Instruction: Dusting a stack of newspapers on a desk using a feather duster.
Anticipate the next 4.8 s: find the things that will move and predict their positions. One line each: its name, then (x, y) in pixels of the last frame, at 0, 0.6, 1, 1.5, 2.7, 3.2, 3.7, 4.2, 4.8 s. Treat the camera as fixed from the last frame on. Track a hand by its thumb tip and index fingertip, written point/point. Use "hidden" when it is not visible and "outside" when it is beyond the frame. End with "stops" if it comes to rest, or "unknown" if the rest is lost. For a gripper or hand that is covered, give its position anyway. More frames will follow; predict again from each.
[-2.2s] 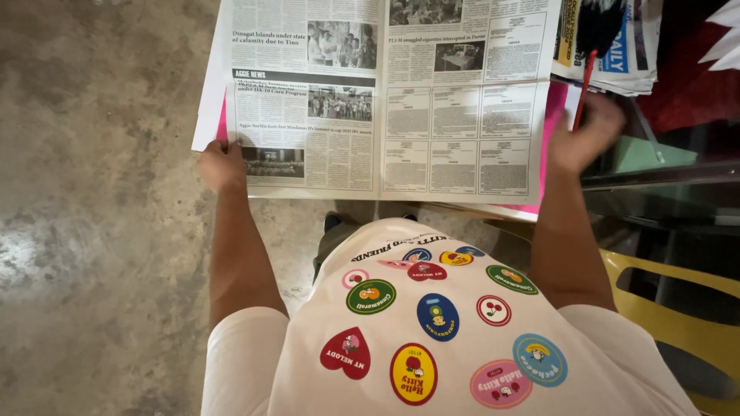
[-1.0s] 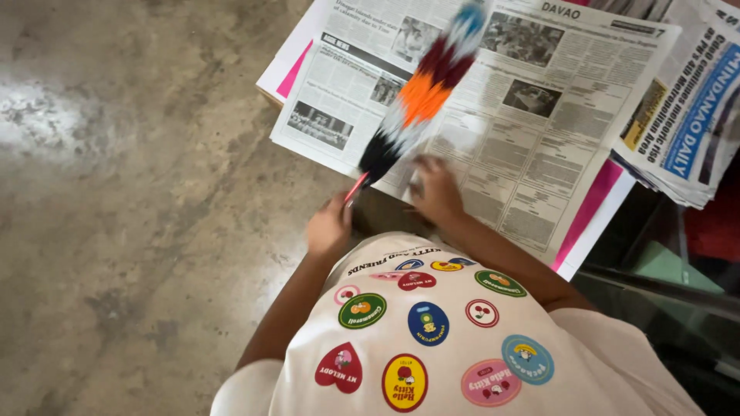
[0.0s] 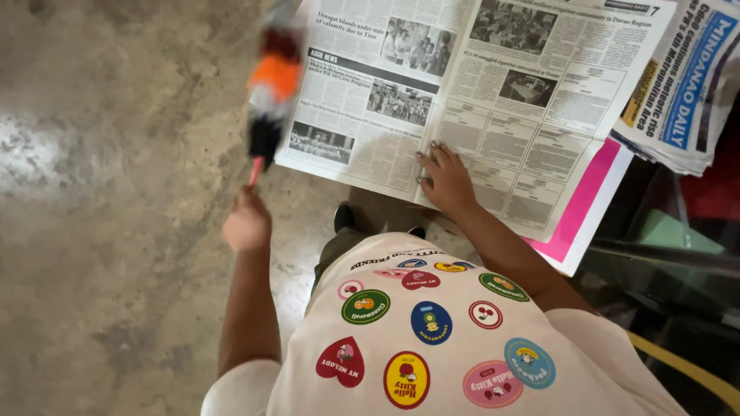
multicolored feather duster: (271, 98) (347, 43) (348, 31) (531, 144) (518, 96) (560, 85) (684, 60) outside outside
Mindanao Daily newspaper: (445, 87) (436, 92) (428, 100) (431, 105) (402, 104) (421, 103) (411, 97) (424, 85) (424, 102)
left hand: (254, 197)/(247, 190) (279, 121)/(275, 118) (302, 136)/(304, 125) (425, 201)/(427, 182) (413, 220)/(420, 179) (410, 213)/(425, 175) (442, 220)/(461, 182) (441, 205)/(447, 199) (428, 199)/(417, 200)
right hand: (420, 180)/(418, 157) (423, 179)/(415, 165) (410, 197)/(408, 168) (455, 206)/(458, 200) (504, 179)/(504, 173) (532, 172)/(536, 162) (635, 143)/(658, 115) (546, 179)/(557, 169) (577, 127)/(562, 130)

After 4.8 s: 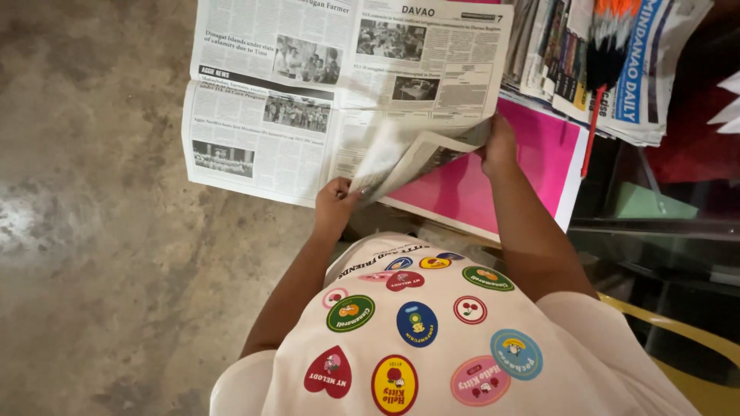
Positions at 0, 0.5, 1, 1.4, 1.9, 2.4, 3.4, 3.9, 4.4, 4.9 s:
multicolored feather duster: (608, 37) (608, 37) (608, 37) (608, 37) (608, 37) (608, 37) (608, 37) (608, 37) (612, 64) (508, 84)
Mindanao Daily newspaper: (341, 98) (368, 101) (375, 111) (384, 107) (396, 97) (414, 92) (421, 98) (421, 102) (409, 91) (413, 95)
left hand: (361, 193)/(350, 196) (316, 172)/(313, 163) (292, 173)/(293, 185) (304, 183)/(302, 188) (356, 193)/(349, 192) (363, 189)/(362, 191) (369, 198)/(359, 209) (375, 201)/(373, 163) (371, 189)/(366, 152) (405, 183)/(399, 158)
right hand: (493, 106)/(482, 110) (505, 122)/(505, 127) (521, 130)/(524, 148) (497, 114)/(502, 105) (435, 42)/(438, 52) (439, 2)/(439, 8) (379, 86)/(376, 80) (412, 116)/(411, 88) (582, 141)/(585, 141) (385, 188)/(382, 186)

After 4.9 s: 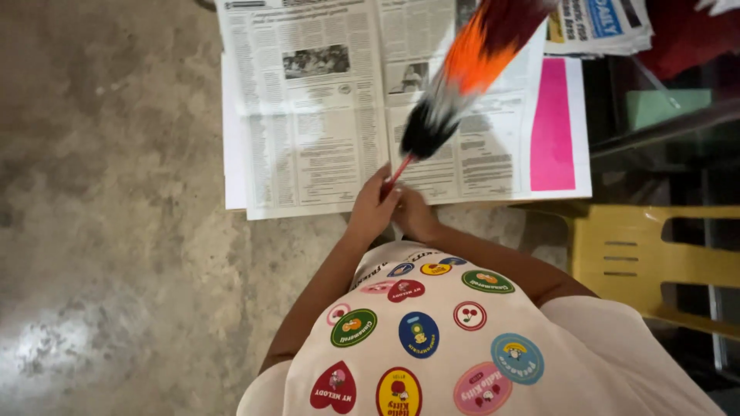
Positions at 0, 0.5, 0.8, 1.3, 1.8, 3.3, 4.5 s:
multicolored feather duster: (456, 90) (352, 180) (248, 177) (238, 152) (229, 76) (354, 163) (369, 112)
Mindanao Daily newspaper: (382, 104) (386, 99) (392, 101) (393, 100) (390, 105) (324, 105) (331, 116)
left hand: (400, 192)/(388, 168) (320, 258)/(317, 258) (263, 262)/(263, 264) (242, 240)/(237, 241) (232, 175)/(232, 174) (354, 201)/(339, 176) (360, 218)/(349, 185)
right hand: (382, 202)/(379, 200) (390, 188)/(389, 168) (396, 186)/(389, 167) (396, 188)/(389, 167) (393, 193)/(390, 175) (414, 219)/(414, 213) (416, 201)/(414, 181)

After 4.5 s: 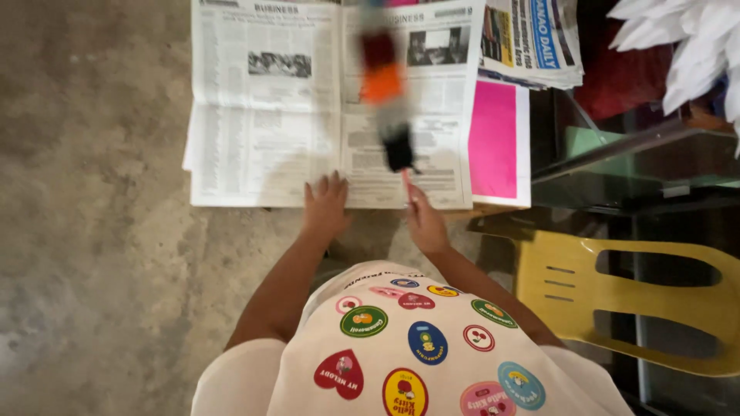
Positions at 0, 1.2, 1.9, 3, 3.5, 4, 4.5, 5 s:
multicolored feather duster: (388, 106) (427, 113) (529, 49) (519, 31) stops
Mindanao Daily newspaper: (340, 110) (318, 125) (329, 119) (313, 124) (317, 124) (320, 118) (331, 130) (328, 129)
left hand: (349, 216)/(343, 181) (318, 228)/(323, 182) (365, 226)/(377, 190) (323, 213)/(315, 215) (284, 209)/(282, 216) (250, 199)/(251, 208) (208, 187)/(154, 183) (214, 184)/(167, 158)
right hand: (410, 205)/(410, 186) (421, 206)/(428, 194) (525, 114)/(531, 97) (457, 129)/(447, 134) (437, 115)/(439, 112) (454, 108)/(460, 108) (461, 132)/(482, 114) (301, 213)/(300, 179)

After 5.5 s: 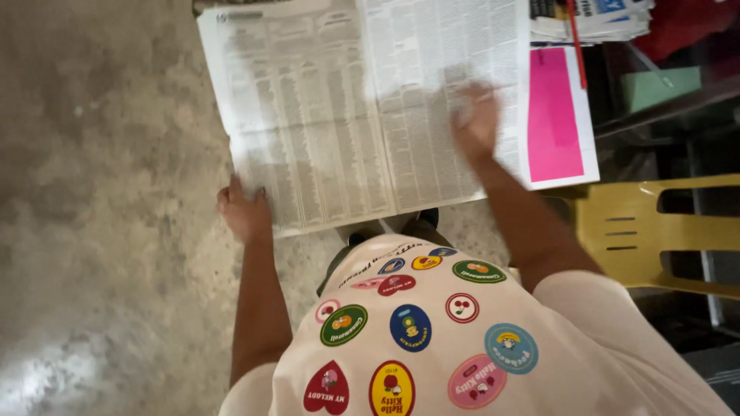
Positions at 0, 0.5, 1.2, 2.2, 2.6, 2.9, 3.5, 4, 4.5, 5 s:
multicolored feather duster: (573, 29) outside (394, 96) (306, 181) (325, 106) (276, 95) (252, 82) (470, 97) (445, 173) (527, 156)
Mindanao Daily newspaper: (377, 113) (396, 106) (390, 104) (396, 106) (402, 108) (400, 107) (397, 115) (404, 113) (392, 114) (392, 120)
left hand: (264, 193)/(235, 178) (381, 209)/(376, 193) (379, 195)/(379, 185) (283, 268)/(280, 268) (263, 185)/(257, 189) (244, 176)/(242, 180) (231, 175)/(218, 167) (413, 201)/(410, 183) (419, 210)/(416, 178) (416, 213)/(413, 179)
right hand: (450, 103)/(466, 87) (562, 68)/(567, 61) (394, 223)/(383, 201) (406, 195)/(398, 177) (406, 196)/(397, 178) (407, 200)/(397, 180) (405, 202)/(396, 181) (410, 177)/(403, 169) (477, 239)/(478, 237) (514, 242)/(515, 228)

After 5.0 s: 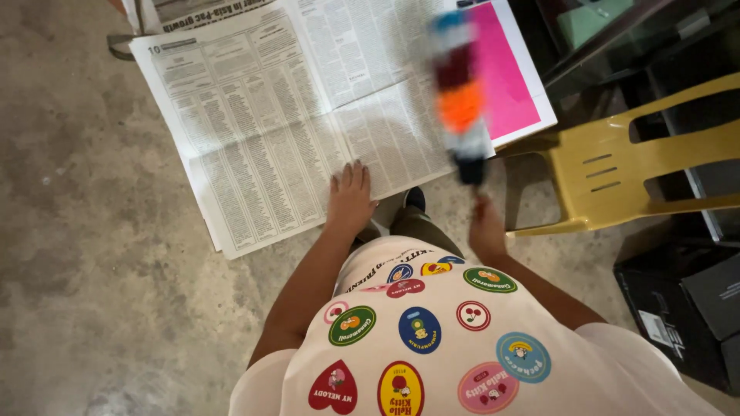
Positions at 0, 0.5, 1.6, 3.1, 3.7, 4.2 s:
multicolored feather duster: (465, 125) (519, 107) (416, 91) outside stops
Mindanao Daily newspaper: (326, 116) (324, 118) (313, 128) (230, 143) (214, 165) (229, 164)
left hand: (375, 203)/(365, 170) (369, 209)/(363, 174) (376, 219)/(354, 181) (274, 230)/(272, 228) (242, 250)/(242, 257) (238, 251)/(207, 270)
right hand: (476, 214)/(476, 199) (510, 194)/(514, 191) (465, 167)/(463, 159) (407, 68)/(403, 53) (323, 184)/(295, 170) (323, 205)/(307, 183)

